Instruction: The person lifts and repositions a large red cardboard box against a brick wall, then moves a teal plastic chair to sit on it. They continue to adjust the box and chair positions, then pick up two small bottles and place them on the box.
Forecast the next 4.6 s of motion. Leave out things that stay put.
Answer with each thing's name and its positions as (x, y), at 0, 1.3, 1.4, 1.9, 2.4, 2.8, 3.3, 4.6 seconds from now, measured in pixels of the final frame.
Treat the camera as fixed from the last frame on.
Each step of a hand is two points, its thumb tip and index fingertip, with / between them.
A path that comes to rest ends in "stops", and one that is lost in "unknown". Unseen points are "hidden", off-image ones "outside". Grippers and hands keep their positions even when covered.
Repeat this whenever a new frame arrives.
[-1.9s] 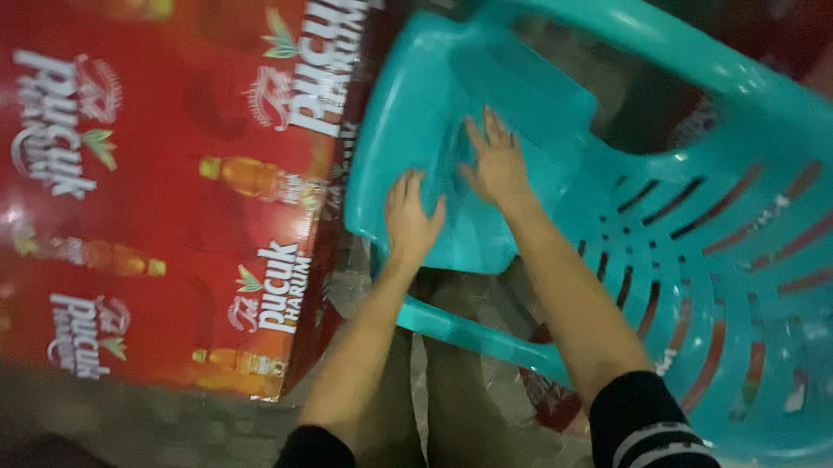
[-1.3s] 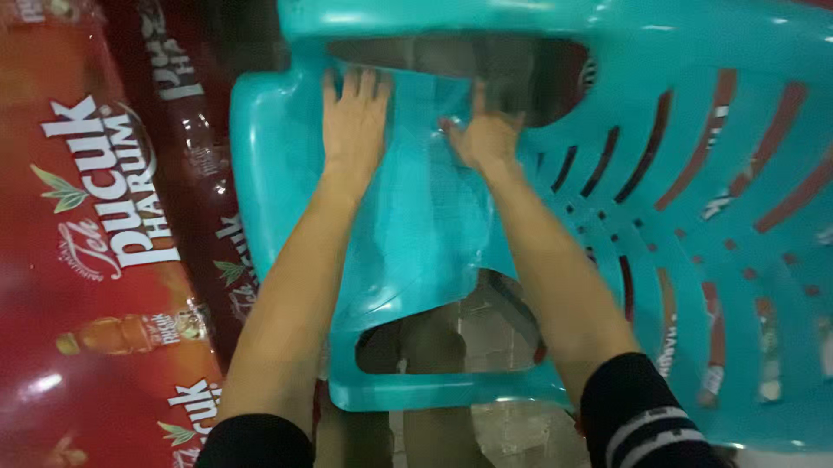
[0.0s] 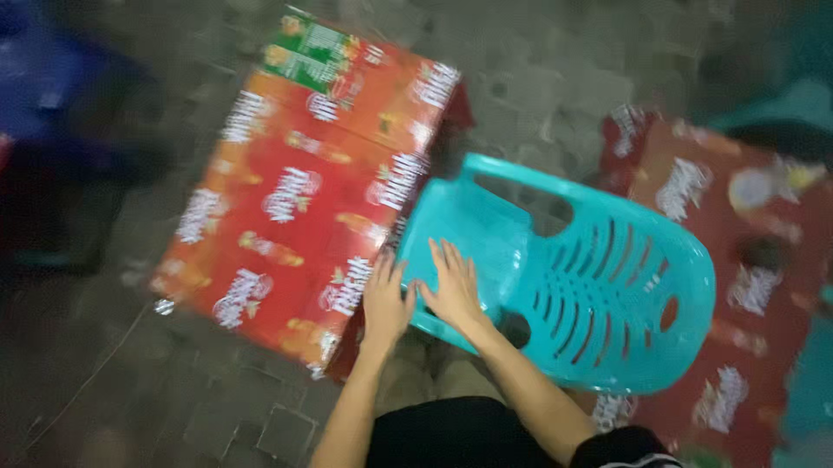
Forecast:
left hand: (412, 283)/(401, 260) outside outside outside outside outside outside outside
right hand: (417, 283)/(433, 239) outside outside outside outside outside outside outside

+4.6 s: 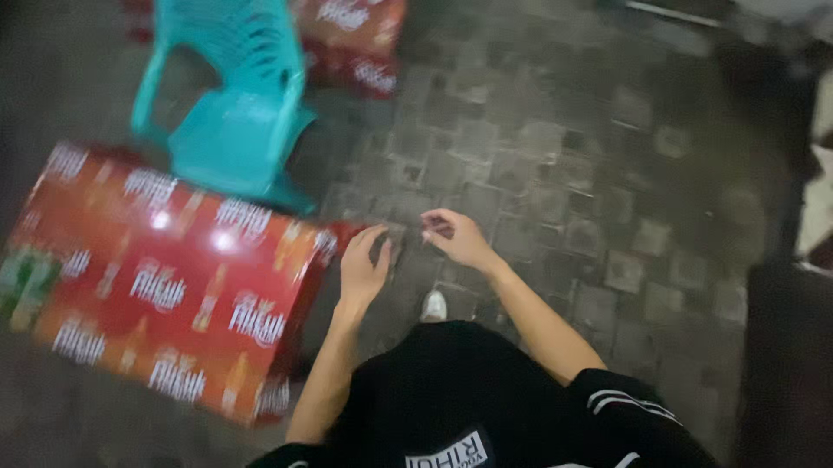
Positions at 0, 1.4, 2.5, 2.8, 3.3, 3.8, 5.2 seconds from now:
left hand: (387, 244)/(384, 230) outside outside outside outside outside outside
right hand: (426, 235)/(425, 217) outside outside outside outside outside outside

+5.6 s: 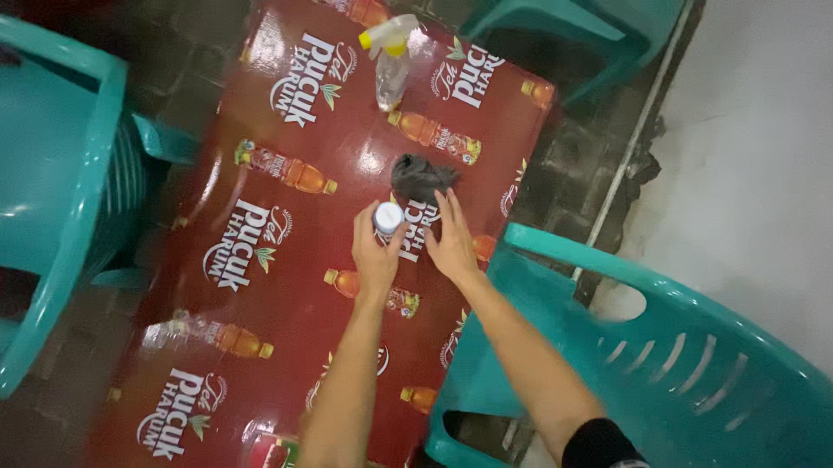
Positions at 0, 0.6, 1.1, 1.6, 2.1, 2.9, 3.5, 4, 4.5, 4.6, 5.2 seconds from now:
small light-blue bottle with white cap: (387, 221) (379, 215) (381, 212) (382, 222) (381, 222) (380, 220) (378, 218) (381, 211) (387, 237) (407, 296) (386, 382)
clear spray bottle with yellow nozzle: (391, 68) (391, 68) (391, 68) (391, 68) (395, 99) (407, 166) (410, 189) (462, 244) (488, 315) (487, 333) (483, 360)
dark gray cloth: (420, 177) (420, 177) (420, 182) (413, 189) (413, 189) (414, 213) (410, 230) (439, 274) (453, 334) (451, 351) (457, 372)
left hand: (406, 224)/(379, 203) (391, 221)/(372, 197) (388, 211)/(375, 191) (385, 219)/(375, 199) (386, 220)/(373, 199) (384, 217)/(373, 197) (383, 217)/(372, 195) (397, 216)/(374, 189) (400, 249)/(385, 219) (408, 304)/(402, 273) (406, 392)/(385, 371)
right hand: (428, 230)/(440, 190) (420, 225)/(432, 195) (420, 213)/(432, 185) (381, 122)/(423, 70) (389, 120)/(406, 82) (414, 222)/(418, 152) (410, 213)/(423, 177) (442, 260)/(469, 230) (460, 328)/(485, 298) (459, 346)/(485, 316) (462, 376)/(486, 338)

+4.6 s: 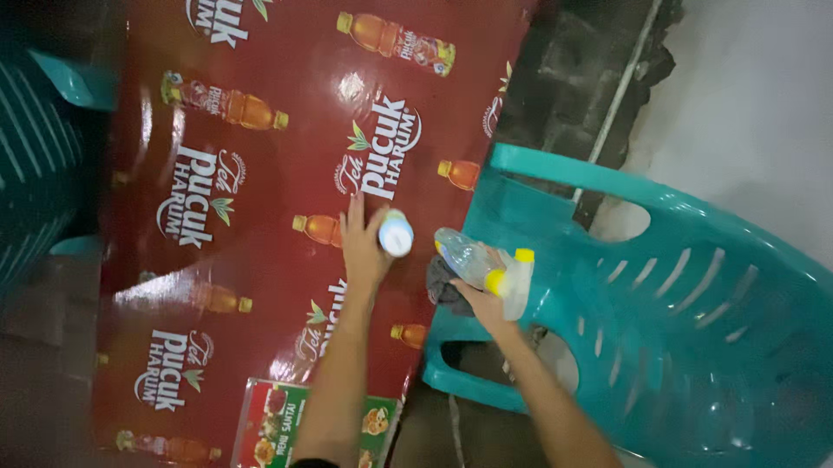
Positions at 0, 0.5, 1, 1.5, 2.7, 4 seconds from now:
small light-blue bottle with white cap: (394, 234) (378, 323) (332, 426) outside outside outside
clear spray bottle with yellow nozzle: (480, 266) (476, 291) (431, 356) outside outside outside
dark gray cloth: (446, 286) (454, 307) (432, 346) outside outside outside
left hand: (396, 242)/(386, 209) (400, 332)/(377, 312) (375, 435)/(356, 417) outside outside outside
right hand: (452, 282)/(479, 249) (457, 312)/(480, 272) (426, 384)/(434, 317) outside outside outside

